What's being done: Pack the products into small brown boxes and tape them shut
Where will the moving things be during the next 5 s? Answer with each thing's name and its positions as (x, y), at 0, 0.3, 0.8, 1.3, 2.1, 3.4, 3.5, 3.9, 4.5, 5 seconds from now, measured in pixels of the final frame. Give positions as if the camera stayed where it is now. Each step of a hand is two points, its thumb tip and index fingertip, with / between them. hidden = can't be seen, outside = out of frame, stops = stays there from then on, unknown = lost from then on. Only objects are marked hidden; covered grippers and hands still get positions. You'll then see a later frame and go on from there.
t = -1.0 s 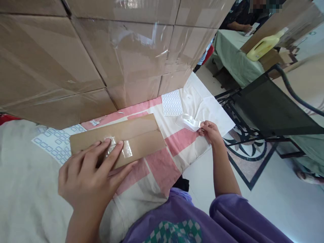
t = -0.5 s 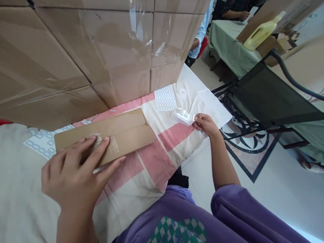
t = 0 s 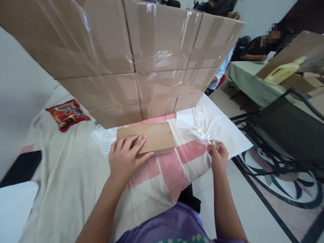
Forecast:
small brown cardboard box: (146, 139) (146, 140) (135, 138) (132, 141) (135, 141) (140, 140) stops
piece of clear tape: (209, 143) (171, 134) (140, 131) (110, 137) (120, 134) (105, 139) (118, 141) (130, 143) stops
left hand: (150, 151)/(145, 139) (148, 143)/(147, 139) (128, 131)/(133, 135) (110, 133)/(108, 146) (117, 131)/(119, 135) (102, 126)/(110, 140) (117, 132)/(117, 139) (130, 143)/(129, 140) (132, 143)/(131, 138) (130, 144)/(132, 137)
right hand: (211, 142)/(214, 149) (170, 140)/(171, 142) (147, 136)/(145, 122) (145, 139)/(142, 126) (143, 140)/(141, 127) (148, 141)/(145, 137) stops

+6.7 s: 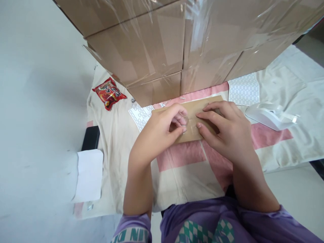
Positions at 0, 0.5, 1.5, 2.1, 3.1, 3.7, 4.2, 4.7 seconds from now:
piece of clear tape: (184, 126) (182, 126) (182, 126) (183, 125) (184, 125) (184, 121) (179, 120) (181, 123)
left hand: (182, 129)/(189, 121) (179, 128)/(185, 119) (179, 128)/(185, 116) (186, 129)/(187, 115) (181, 128)/(190, 118) (182, 129)/(191, 120) (183, 125)/(180, 116) (182, 115)/(182, 115)

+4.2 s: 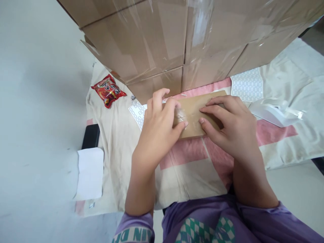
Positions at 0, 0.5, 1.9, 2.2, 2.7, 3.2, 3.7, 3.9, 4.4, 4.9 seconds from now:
piece of clear tape: (181, 116) (183, 120) (190, 131) (183, 117) (186, 119) (183, 119) (189, 116) (182, 114) stops
left hand: (186, 122)/(182, 112) (184, 112)/(184, 112) (190, 130)/(189, 136) (184, 109)/(181, 115) (185, 119)/(181, 108) (180, 122)/(188, 113) (183, 121)/(195, 113) (183, 123)/(186, 108) (182, 109)/(182, 108) unknown

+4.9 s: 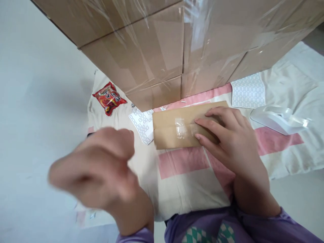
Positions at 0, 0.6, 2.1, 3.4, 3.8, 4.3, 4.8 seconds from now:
piece of clear tape: (181, 128) (181, 128) (181, 133) (184, 134) stops

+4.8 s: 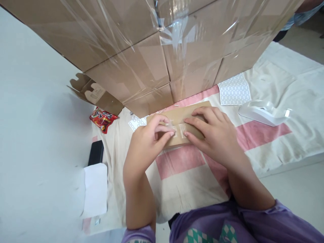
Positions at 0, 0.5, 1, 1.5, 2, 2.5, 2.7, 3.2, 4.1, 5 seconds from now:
left hand: (171, 132)/(168, 126) (169, 134)/(171, 127) (171, 134)/(174, 128) (170, 133)/(173, 128) (169, 131)/(171, 127) (170, 132)/(169, 126) (170, 132)/(170, 125) (170, 132)/(174, 130) (169, 129)/(173, 126) (169, 119)/(172, 121)
right hand: (187, 130)/(186, 122) (188, 130)/(186, 122) (188, 131)/(185, 122) (188, 130)/(186, 122) (188, 130)/(186, 123) (188, 130)/(186, 122) (188, 130)/(186, 122) (187, 130)/(186, 122) (182, 142)/(173, 135) (178, 143)/(172, 135)

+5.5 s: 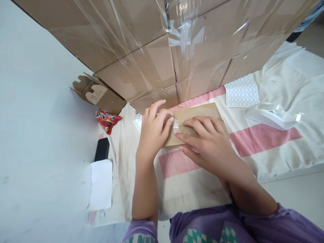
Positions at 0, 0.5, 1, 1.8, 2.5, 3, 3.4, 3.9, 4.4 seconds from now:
small brown cardboard box: (186, 126) (186, 126) (189, 137) (212, 143) stops
partly used sheet of label stickers: (138, 123) (138, 123) (138, 123) (151, 146) (154, 207) (164, 217) (169, 213) (139, 180) (131, 152)
piece of clear tape: (176, 126) (177, 126) (184, 139) (194, 151) stops
small white label sticker: hidden hidden hidden hidden hidden hidden hidden (131, 204) (152, 196)
left hand: (171, 118)/(173, 117) (176, 117)/(169, 97) (186, 125)/(187, 121) (147, 168)/(149, 157) (168, 237)/(155, 224) (167, 218)/(163, 203) (168, 214)/(165, 195) (129, 208)/(133, 204) (154, 192)/(142, 179)
right hand: (182, 144)/(177, 136) (183, 145)/(177, 136) (240, 139)/(239, 111) (188, 205)/(179, 181) (158, 208)/(156, 196) (166, 231)/(167, 226) (166, 216)/(172, 220) (141, 163)/(144, 164) (148, 191)/(154, 199)

